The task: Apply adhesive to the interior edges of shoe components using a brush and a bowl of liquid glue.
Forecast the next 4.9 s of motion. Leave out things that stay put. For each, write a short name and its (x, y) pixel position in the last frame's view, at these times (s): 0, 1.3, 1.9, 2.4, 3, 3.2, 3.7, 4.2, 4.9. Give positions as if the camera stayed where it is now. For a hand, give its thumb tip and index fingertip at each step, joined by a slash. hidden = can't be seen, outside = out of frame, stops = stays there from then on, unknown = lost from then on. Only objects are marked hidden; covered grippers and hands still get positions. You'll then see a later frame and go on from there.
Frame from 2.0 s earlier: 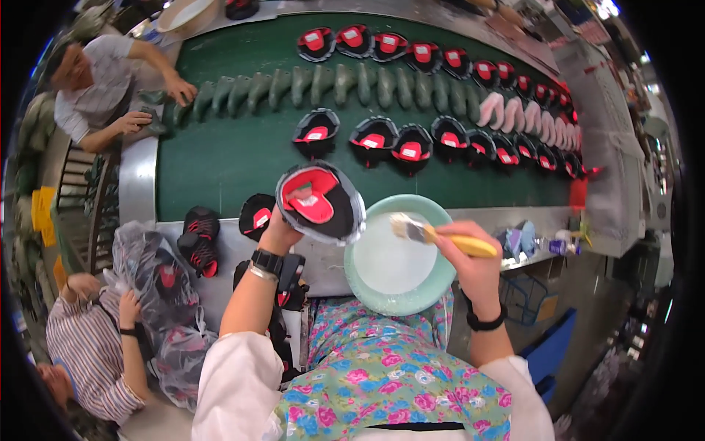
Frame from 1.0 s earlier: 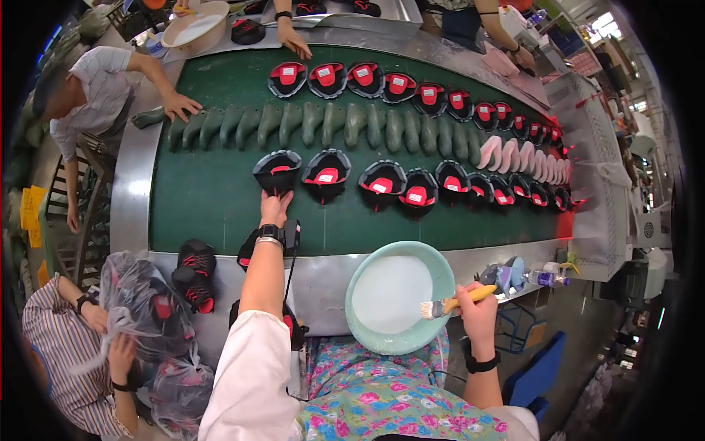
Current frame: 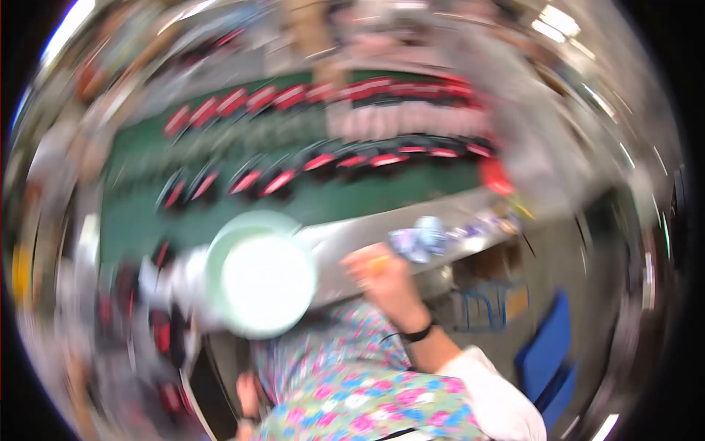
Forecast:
yellow-handled glue brush: (378, 266) (371, 279) (350, 295) (335, 269) (351, 279) (349, 297) (345, 304) (335, 298) (377, 328)
left hand: (263, 364)/(269, 368) (330, 258)/(328, 245) (301, 290)/(301, 280) (304, 309)/(304, 301) (253, 338)/(249, 331) (256, 374)/(250, 370) (264, 395)/(271, 392) (239, 408)/(242, 399) (258, 409)/(263, 409)
right hand: (357, 264)/(354, 263) (361, 281)/(359, 274) (335, 291)/(335, 285) (323, 264)/(327, 264) (333, 269)/(333, 271) (328, 286)/(328, 289) (321, 291)/(320, 294) (311, 290)/(311, 294) (364, 328)/(375, 330)

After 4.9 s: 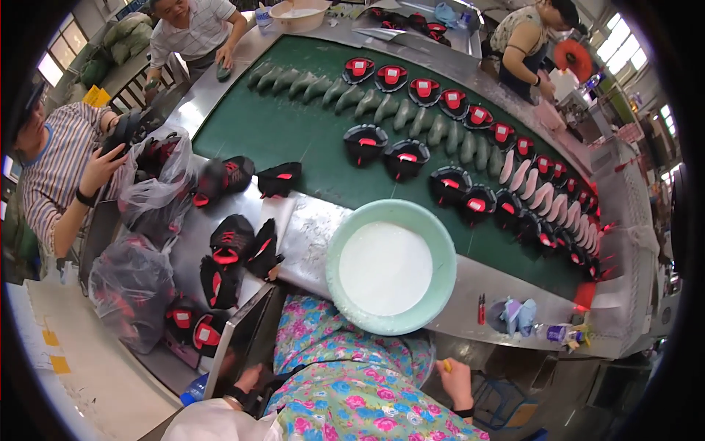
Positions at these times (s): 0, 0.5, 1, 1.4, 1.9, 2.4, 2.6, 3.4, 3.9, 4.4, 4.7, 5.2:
yellow-handled glue brush: (447, 367) (476, 348) (479, 337) (469, 332) (452, 334) (360, 313) (355, 343) (415, 281) (401, 278) (408, 274) (403, 310) (400, 291)
black shoe upper with red lining: (262, 249) (262, 249) (262, 249) (262, 249) (262, 246) (337, 274) (342, 298) (315, 339) (329, 298) (357, 287) (361, 274) (344, 296)
left hand: (270, 366)/(274, 369) (302, 381)/(305, 375) (291, 353)/(297, 356) (259, 346)/(272, 334) (262, 247)/(259, 241) (344, 311)/(348, 304) (334, 339)/(339, 333) (295, 349)/(308, 322) (307, 309)/(310, 285) (335, 292)/(340, 272) (335, 287)/(337, 258) (331, 277)/(347, 281)
right hand: (438, 361)/(443, 368) (466, 344)/(466, 355) (470, 334)/(469, 343) (459, 324)/(458, 329) (441, 321)/(439, 320) (342, 319)/(350, 285) (339, 346)/(346, 333) (404, 281)/(409, 276) (397, 281)/(402, 275) (406, 277)/(409, 273) (395, 302)/(401, 307) (396, 298)/(399, 288)

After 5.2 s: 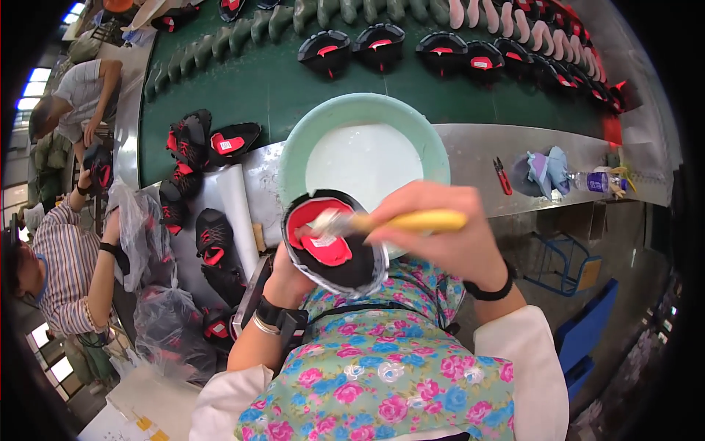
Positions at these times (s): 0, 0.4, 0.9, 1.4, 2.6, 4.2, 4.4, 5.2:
yellow-handled glue brush: (386, 223) (439, 214) (449, 179) (440, 171) (407, 190) (383, 194) (392, 243) (428, 188)
black shoe upper with red lining: (334, 241) (336, 220) (264, 61) (297, 67) stops
black shoe upper with red lining: (232, 141) (232, 141) (232, 141) (251, 143) (317, 308) (326, 227) (318, 227) (261, 121)
left hand: (312, 222)/(336, 215) (311, 208)/(323, 195) (269, 111)/(259, 94) (249, 151)/(237, 142) (314, 314)/(315, 282) (291, 225)/(301, 209) (290, 224)/(305, 211) (247, 141)/(243, 129)
right hand: (384, 235)/(381, 220) (432, 199)/(442, 208) (446, 165)/(453, 173) (423, 153)/(414, 159) (387, 193)/(394, 191) (372, 191)/(382, 188) (381, 234)/(389, 233) (424, 176)/(430, 183)

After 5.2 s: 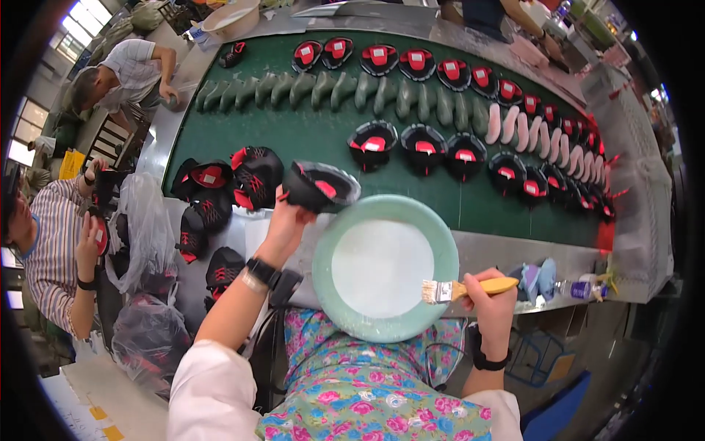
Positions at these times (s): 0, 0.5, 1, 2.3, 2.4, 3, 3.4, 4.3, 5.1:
yellow-handled glue brush: (468, 289) (453, 272) (388, 291) (399, 283) (391, 290) (402, 336) (397, 325) (439, 292) (428, 276)
black shoe upper with red lining: (322, 186) (336, 142) stops
black shoe upper with red lining: hidden (260, 168) (316, 236) (335, 315) (337, 314) (344, 297) (340, 321) (312, 134) (312, 134)
left hand: (303, 201)/(301, 188) (273, 191)/(255, 159) (300, 235)/(326, 224) (314, 322)/(323, 302) (316, 320)/(327, 301) (324, 315)/(321, 276) (322, 299)/(344, 299) (292, 157)/(285, 145) (303, 203)/(296, 200)
right hand: (467, 279)/(470, 284) (454, 251)/(451, 262) (364, 279)/(366, 255) (393, 290)/(396, 277) (387, 295)/(390, 281) (393, 327)/(402, 328) (388, 332)/(392, 325) (439, 280)/(445, 288) (433, 256)/(432, 269)

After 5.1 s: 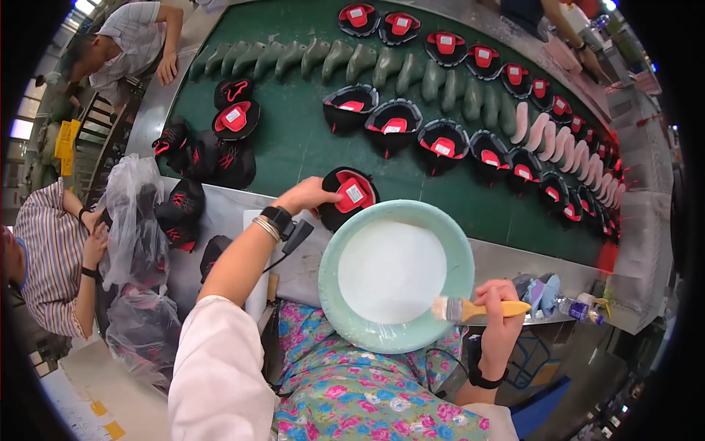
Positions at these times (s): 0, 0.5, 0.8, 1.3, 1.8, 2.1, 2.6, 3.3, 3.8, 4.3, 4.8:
yellow-handled glue brush: (479, 310) (462, 329) (448, 363) (438, 309) (422, 305) (419, 318) (412, 352) (426, 338) (460, 310) (447, 288) (445, 352)
black shoe upper with red lining: (348, 196) (420, 349) (401, 394) (336, 414) (341, 348) (362, 345) (359, 327) (353, 351) (325, 117) stops
black shoe upper with red lining: (236, 119) (236, 119) (236, 119) (236, 119) (236, 119) (236, 119) (236, 119) (236, 119) (236, 119) (253, 123) (397, 324)
left hand: (335, 192)/(325, 185) (348, 289)/(376, 272) (357, 340)/(347, 282) (321, 401)/(338, 385) (317, 340)/(319, 306) (332, 331)/(340, 302) (323, 322)/(321, 288) (329, 312)/(348, 307) (308, 146)/(303, 134) (241, 122)/(229, 115) (348, 350)/(354, 325)
right hand: (489, 290)/(484, 302) (470, 296)/(449, 291) (400, 381)/(406, 352) (427, 304)/(432, 299) (413, 313)/(420, 300) (411, 326)/(415, 316) (409, 346)/(415, 344) (417, 332)/(424, 333) (464, 299)/(466, 307) (436, 269)/(425, 275) (381, 358)/(393, 327)

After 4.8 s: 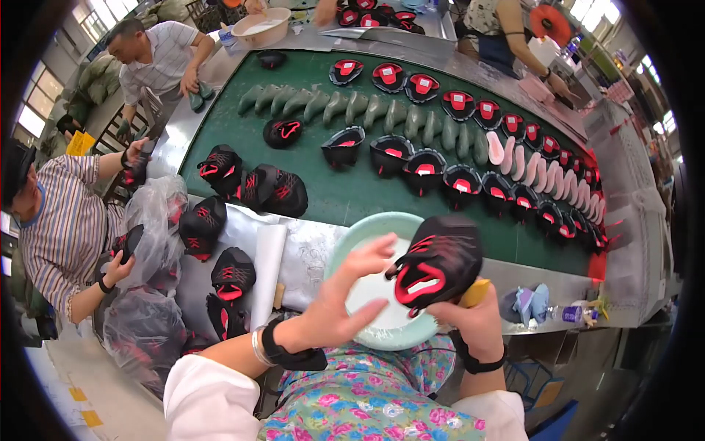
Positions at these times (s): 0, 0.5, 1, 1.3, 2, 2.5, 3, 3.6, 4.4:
yellow-handled glue brush: (474, 294) (436, 286) (421, 290) (426, 293) (440, 296) (421, 323) (449, 320) (449, 278) (431, 265)
black shoe upper with red lining: (437, 265) (340, 378) (352, 319) (369, 315) (363, 307) (354, 314) (360, 299) (330, 150) (334, 154)
left hand: (391, 312)/(404, 270) (333, 389)/(347, 363) (333, 324)/(336, 297) (349, 318)/(352, 290) (334, 302)/(344, 284) (332, 298)/(354, 299) (332, 284)/(344, 287) (305, 170)/(302, 155) (302, 155)/(299, 144)
right hand: (423, 309)/(429, 283) (423, 283)/(427, 280) (412, 298)/(415, 284) (418, 297)/(422, 289) (432, 294)/(437, 294) (407, 335)/(412, 323) (443, 308)/(448, 314) (445, 268)/(448, 274) (425, 251)/(417, 260)

